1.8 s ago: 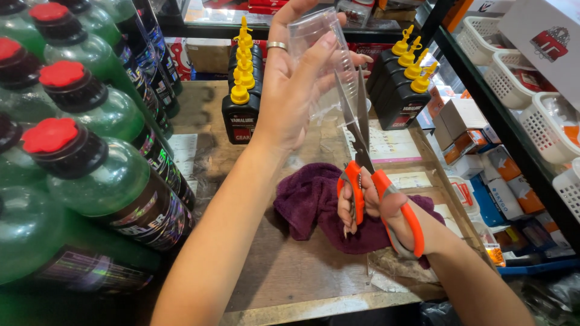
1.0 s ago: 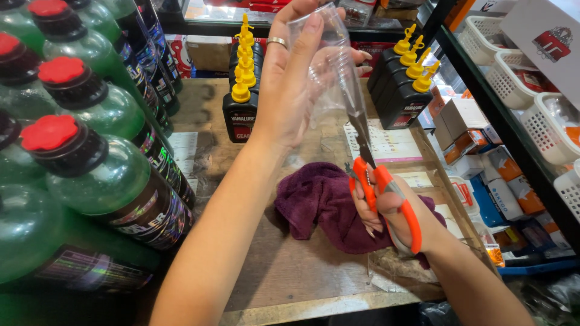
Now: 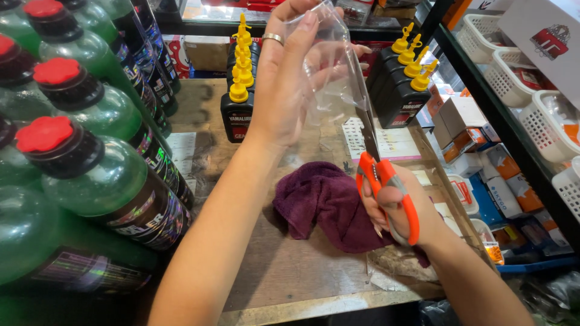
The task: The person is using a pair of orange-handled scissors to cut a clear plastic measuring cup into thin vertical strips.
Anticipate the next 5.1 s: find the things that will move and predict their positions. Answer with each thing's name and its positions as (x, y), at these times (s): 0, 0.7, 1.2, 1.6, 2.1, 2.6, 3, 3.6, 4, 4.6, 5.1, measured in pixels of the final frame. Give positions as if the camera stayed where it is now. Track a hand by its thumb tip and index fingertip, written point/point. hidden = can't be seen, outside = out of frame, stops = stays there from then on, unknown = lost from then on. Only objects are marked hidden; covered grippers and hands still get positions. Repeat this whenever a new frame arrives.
clear plastic cup: (331, 63) (334, 68) (338, 70) (334, 71) (349, 75) (347, 74) (347, 76) (343, 74) (322, 54) (353, 96) (390, 69)
orange-handled scissors: (374, 161) (379, 165) (382, 164) (376, 166) (385, 157) (388, 157) (389, 158) (389, 158) (374, 167) (367, 166) (392, 156)
left hand: (308, 28)/(313, 3) (313, 33)/(317, 5) (328, 37)/(329, 9) (325, 35)/(328, 8) (352, 52)/(349, 18) (343, 48)/(341, 17) (349, 53)/(347, 21) (344, 53)/(344, 20) (295, 20)/outside (297, 19)/(321, 8) (370, 66)/(373, 17)
right hand: (379, 194)/(370, 193) (372, 168)/(358, 205) (427, 198)/(361, 195) (413, 199)/(369, 201) (409, 179)/(362, 186) (411, 194)/(376, 192) (424, 200)/(379, 197) (386, 191)/(385, 196) (418, 207)/(364, 208) (399, 191)/(353, 209) (435, 191)/(352, 178)

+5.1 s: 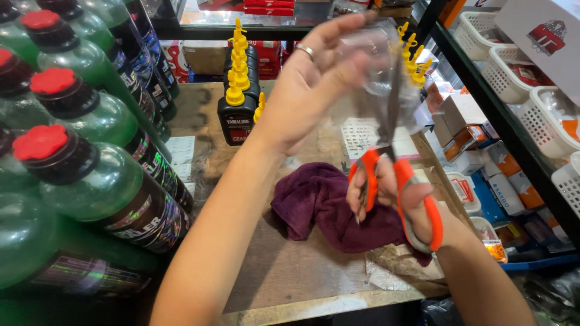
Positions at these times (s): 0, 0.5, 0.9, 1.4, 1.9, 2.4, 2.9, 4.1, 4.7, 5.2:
clear plastic cup: (382, 68) (291, 41) (290, 46) (325, 71) (324, 72) (322, 67) (321, 64) (340, 76) (344, 78) (346, 77)
orange-handled scissors: (387, 154) (370, 177) (361, 182) (362, 166) (362, 167) (366, 166) (370, 163) (373, 162) (374, 159) (376, 157)
left hand: (362, 65)/(365, 17) (249, 16)/outside (236, 16)/outside (279, 41)/(313, 1) (298, 37)/(317, 2) (290, 37)/outside (282, 36)/outside (316, 48)/(338, 11) (321, 55)/(346, 12) (324, 53)/(348, 9)
right hand: (428, 188)/(349, 176) (363, 188)/(348, 220) (402, 207)/(353, 227) (367, 179)/(346, 204) (364, 181)/(343, 204) (375, 189)/(356, 201) (381, 183)/(360, 200) (362, 191)/(363, 194) (365, 197)/(366, 193) (366, 193)/(371, 195)

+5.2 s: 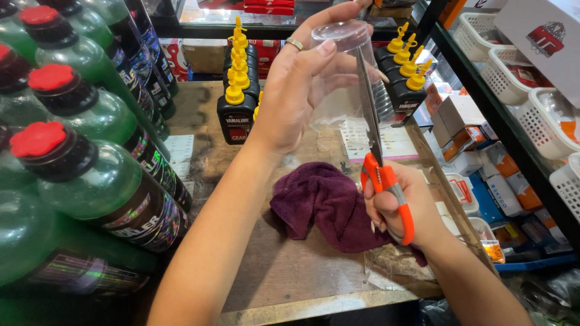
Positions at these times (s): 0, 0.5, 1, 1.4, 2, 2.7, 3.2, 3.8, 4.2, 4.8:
clear plastic cup: (349, 76) (347, 75) (289, 65) (287, 71) (286, 75) (286, 75) (358, 115) (295, 171) (300, 153) (283, 149)
orange-handled scissors: (378, 157) (378, 157) (339, 198) (336, 199) (336, 200) (344, 200) (480, 122) (406, 132) (384, 148) (371, 168)
left hand: (327, 52)/(352, 8) (325, 50)/(349, 9) (238, 22)/outside (233, 19)/outside (235, 22)/(308, 7) (244, 25)/(314, 6) (359, 112)/(364, 84) (295, 140)/(295, 126) (292, 125)/(299, 117) (253, 107)/(280, 105)
right hand: (369, 193)/(373, 195) (387, 201)/(374, 195) (365, 232)/(341, 225) (354, 233)/(344, 227) (344, 238)/(344, 226) (356, 239)/(353, 225) (502, 156)/(415, 117) (390, 151)/(368, 152) (365, 170)/(352, 164) (368, 198)/(346, 189)

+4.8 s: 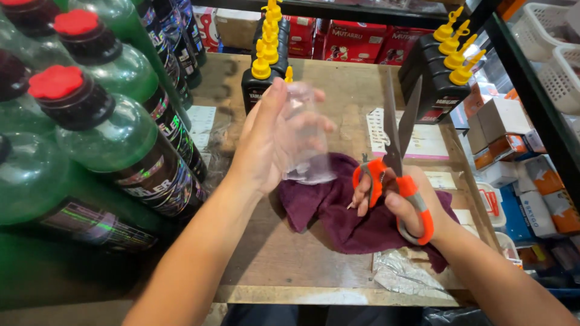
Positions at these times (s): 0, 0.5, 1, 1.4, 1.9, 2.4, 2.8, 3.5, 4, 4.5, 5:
clear plastic cup: (302, 133) (290, 133) (297, 141) (305, 135) (300, 138) (305, 123) (303, 122) (307, 120) (307, 121) (307, 122) (323, 131)
orange-handled scissors: (395, 165) (385, 180) (386, 178) (386, 174) (388, 173) (384, 196) (371, 192) (365, 195) (361, 191) (360, 192) (366, 189)
left hand: (275, 82)/(306, 84) (259, 80)/(315, 77) (277, 97)/(316, 86) (278, 89)/(321, 84) (276, 86)/(333, 82) (262, 84)/(295, 58) (304, 110)/(309, 77) (296, 103)/(307, 61) (286, 99)/(298, 80) (291, 101)/(296, 79) (316, 118)/(308, 83)
right hand: (387, 197)/(364, 185) (381, 215)/(359, 204) (379, 213)/(361, 204) (381, 210)/(359, 201) (382, 207)/(361, 201) (389, 235)/(365, 238) (377, 230)/(357, 234) (370, 232)/(354, 240) (365, 224)/(350, 236) (363, 223)/(349, 233) (370, 227)/(349, 231)

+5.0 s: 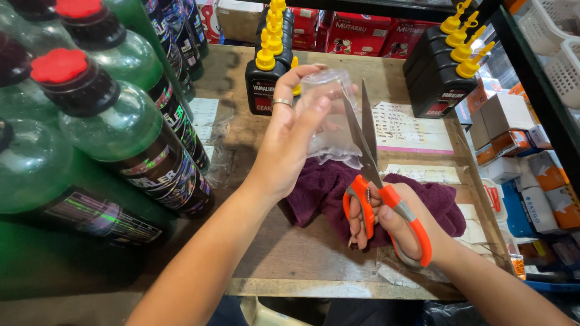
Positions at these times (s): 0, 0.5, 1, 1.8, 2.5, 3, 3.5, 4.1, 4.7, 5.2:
clear plastic cup: (330, 118) (322, 108) (321, 107) (320, 107) (327, 111) (329, 114) (315, 106) (302, 99) (313, 108) (314, 108)
orange-handled scissors: (372, 177) (369, 182) (369, 179) (372, 181) (373, 180) (373, 178) (363, 191) (375, 190) stops
left hand: (323, 104)/(315, 68) (307, 96)/(302, 59) (307, 96)/(304, 57) (306, 96)/(305, 55) (313, 103)/(312, 59) (312, 101)/(315, 62) (297, 87)/(302, 46) (282, 78)/(295, 38) (300, 90)/(311, 48) (299, 88)/(309, 50)
right hand: (377, 215)/(354, 220) (366, 216)/(358, 219) (358, 214)/(367, 219) (376, 218)/(369, 221) (373, 217)/(372, 220) (377, 220)/(375, 222) (397, 230)/(361, 232) (414, 231)/(373, 237) (408, 221)/(368, 236) (409, 228)/(367, 236)

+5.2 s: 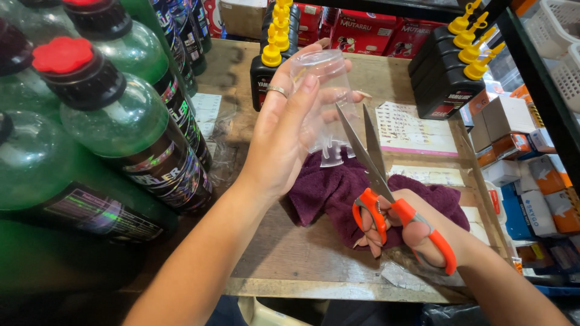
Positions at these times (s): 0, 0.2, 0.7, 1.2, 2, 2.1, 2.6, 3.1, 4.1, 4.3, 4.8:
clear plastic cup: (324, 105) (325, 105) (343, 119) (347, 119) (346, 115) (346, 114) (317, 94) (322, 100) (346, 118) stops
orange-handled scissors: (382, 188) (382, 187) (385, 181) (383, 181) (383, 180) (383, 180) (379, 195) (381, 187) (385, 178) (386, 176) (390, 178)
left hand: (311, 84)/(321, 46) (311, 84)/(321, 44) (336, 102)/(338, 59) (331, 101)/(335, 66) (328, 99)/(337, 64) (328, 98)/(335, 63) (298, 74)/(305, 36) (305, 82)/(315, 42) (337, 104)/(342, 65) stops
right hand: (423, 231)/(374, 236) (420, 228)/(376, 237) (417, 225)/(369, 227) (402, 223)/(374, 223) (378, 214)/(384, 225) (375, 214)/(384, 224) (416, 235)/(371, 235) (417, 226)/(371, 233) (403, 225)/(373, 221) (406, 223)/(377, 220) (416, 220)/(382, 222)

